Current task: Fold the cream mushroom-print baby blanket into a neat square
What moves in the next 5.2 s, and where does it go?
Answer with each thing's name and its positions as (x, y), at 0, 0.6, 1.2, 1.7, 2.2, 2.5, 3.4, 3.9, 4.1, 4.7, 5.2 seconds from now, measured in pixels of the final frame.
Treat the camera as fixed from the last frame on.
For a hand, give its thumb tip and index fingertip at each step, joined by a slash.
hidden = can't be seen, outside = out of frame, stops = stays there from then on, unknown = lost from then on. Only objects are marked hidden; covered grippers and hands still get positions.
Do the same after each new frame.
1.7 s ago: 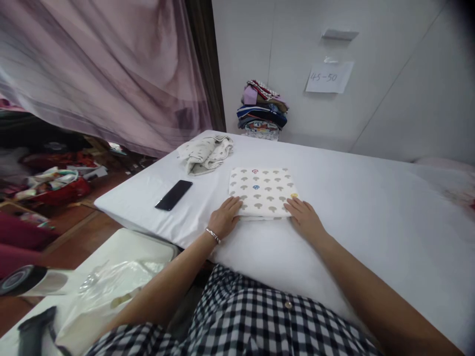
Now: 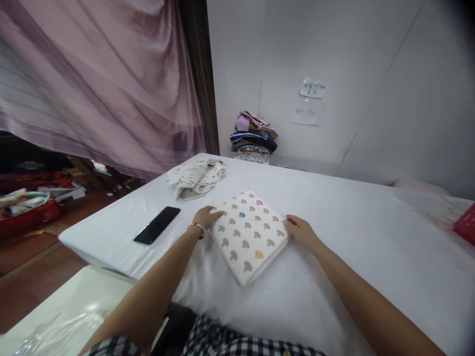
cream mushroom-print baby blanket: (248, 235) (244, 234) (244, 222) stops
left hand: (222, 212)/(216, 209) (254, 192)/(255, 186) (257, 235)/(257, 233) (258, 230)/(255, 233) (253, 231)/(253, 231) (251, 229)/(252, 231) (252, 227)/(251, 230) (254, 228)/(252, 231) stops
right hand: (286, 223)/(285, 219) (268, 264)/(263, 266) (281, 249)/(277, 240) (278, 240)/(276, 236) (276, 241)/(273, 237) (271, 235)/(270, 236) (272, 236)/(270, 233) (264, 230)/(267, 236) (263, 234)/(268, 240) (276, 223)/(277, 224) (279, 219)/(276, 218)

